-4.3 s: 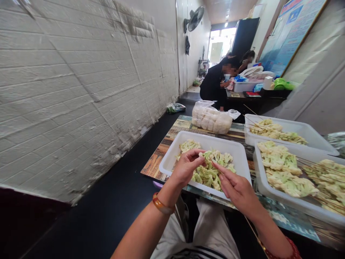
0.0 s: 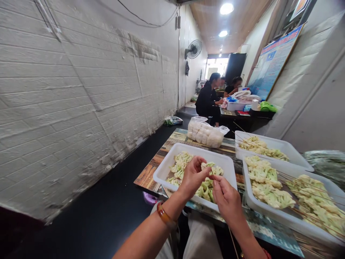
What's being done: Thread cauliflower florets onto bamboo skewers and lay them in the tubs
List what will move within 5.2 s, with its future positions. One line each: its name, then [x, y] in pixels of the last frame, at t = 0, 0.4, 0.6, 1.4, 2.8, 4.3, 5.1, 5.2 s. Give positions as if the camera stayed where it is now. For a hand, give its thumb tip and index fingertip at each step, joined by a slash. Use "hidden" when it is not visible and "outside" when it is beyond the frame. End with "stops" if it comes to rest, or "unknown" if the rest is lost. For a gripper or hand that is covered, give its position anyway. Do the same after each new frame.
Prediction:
bamboo skewer with cauliflower: [213, 177] [213, 177] [214, 176] [218, 177] [230, 171] [221, 172] [212, 178] [212, 178]
pale cauliflower floret: hidden hidden hidden hidden hidden [204, 162] [197, 161] [197, 161]
left hand: [212, 169]/[206, 164] [211, 167]/[206, 165] [210, 167]/[208, 165] [218, 177]/[213, 164] [200, 160]/[201, 161] [204, 159]/[201, 159] [200, 162]/[198, 159] [200, 162]/[197, 158]
right hand: [215, 182]/[210, 177] [215, 181]/[210, 179] [216, 180]/[210, 178] [217, 178]/[214, 186] [230, 172]/[226, 175] [220, 175]/[216, 176] [211, 181]/[207, 184] [211, 181]/[207, 184]

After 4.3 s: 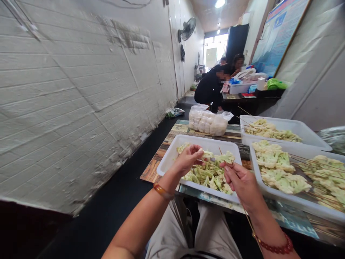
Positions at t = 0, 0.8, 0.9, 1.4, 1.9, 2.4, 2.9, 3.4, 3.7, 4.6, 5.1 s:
bamboo skewer with cauliflower: [225, 163] [215, 169] [215, 170] [215, 170] [214, 170] stops
pale cauliflower floret: [205, 154] [198, 153] [198, 154] [198, 154] [197, 154] [197, 155] [198, 155] [200, 157] [202, 159] stops
left hand: [205, 151]/[202, 150] [201, 155]/[198, 151] [201, 155]/[198, 151] [200, 153]/[197, 151] [200, 154]/[196, 152] [200, 155]/[196, 152] [201, 156]/[197, 153] [204, 159]/[200, 155] [203, 157]/[203, 157] [200, 157]/[199, 157] [200, 157]/[199, 157]
right hand: [224, 167]/[219, 167] [215, 173]/[211, 176] [215, 173]/[211, 176] [213, 176]/[210, 177] [213, 176]/[209, 176] [214, 176]/[210, 175] [214, 176]/[210, 175] [215, 175]/[211, 173] [214, 176]/[210, 173] [213, 178]/[208, 176] [213, 178]/[208, 178]

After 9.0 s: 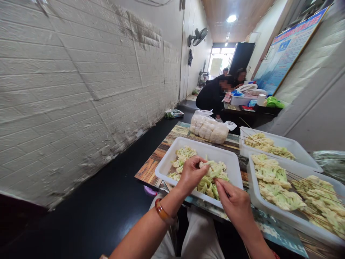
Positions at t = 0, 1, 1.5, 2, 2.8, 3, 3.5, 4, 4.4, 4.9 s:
pale cauliflower floret: [205, 165] [207, 163] [206, 163] [205, 164] [205, 163] [205, 163] [208, 165] [205, 165] [204, 162] [212, 162]
left hand: [210, 166]/[209, 166] [213, 168]/[211, 160] [210, 164]/[210, 160] [211, 162]/[209, 165] [209, 161]/[206, 166] [211, 163]/[208, 168] [204, 155]/[209, 160] [212, 163]/[208, 164] [213, 159]/[208, 164] [222, 161]/[217, 166]
right hand: [219, 185]/[213, 181] [218, 183]/[213, 181] [218, 184]/[212, 180] [216, 183]/[211, 182] [217, 183]/[213, 184] [218, 184]/[213, 184] [217, 182]/[214, 186] [217, 181]/[211, 185] [218, 180]/[212, 182] [224, 179]/[218, 183]

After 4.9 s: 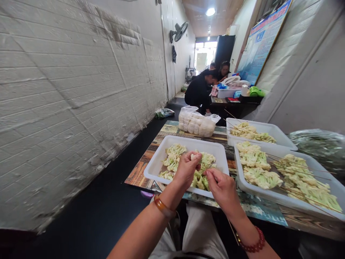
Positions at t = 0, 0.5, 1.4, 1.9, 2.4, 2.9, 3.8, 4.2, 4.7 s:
bamboo skewer with cauliflower: [207, 170] [205, 166] [218, 163] [217, 162] [211, 164] [205, 168] stops
green-stemmed cauliflower floret: hidden hidden hidden hidden [193, 150] [188, 152] [185, 153] [187, 153] [188, 154]
left hand: [205, 155]/[201, 160] [202, 154]/[198, 160] [194, 154]/[195, 156] [198, 154]/[199, 156] [197, 154]/[194, 148] [191, 155]/[191, 150] [189, 153]/[186, 153] [190, 154]/[188, 154] [193, 156]/[190, 156]
right hand: [209, 171]/[204, 176] [204, 170]/[202, 170] [218, 166]/[215, 165] [217, 165]/[214, 166] [212, 168]/[208, 169] [205, 172]/[201, 173] stops

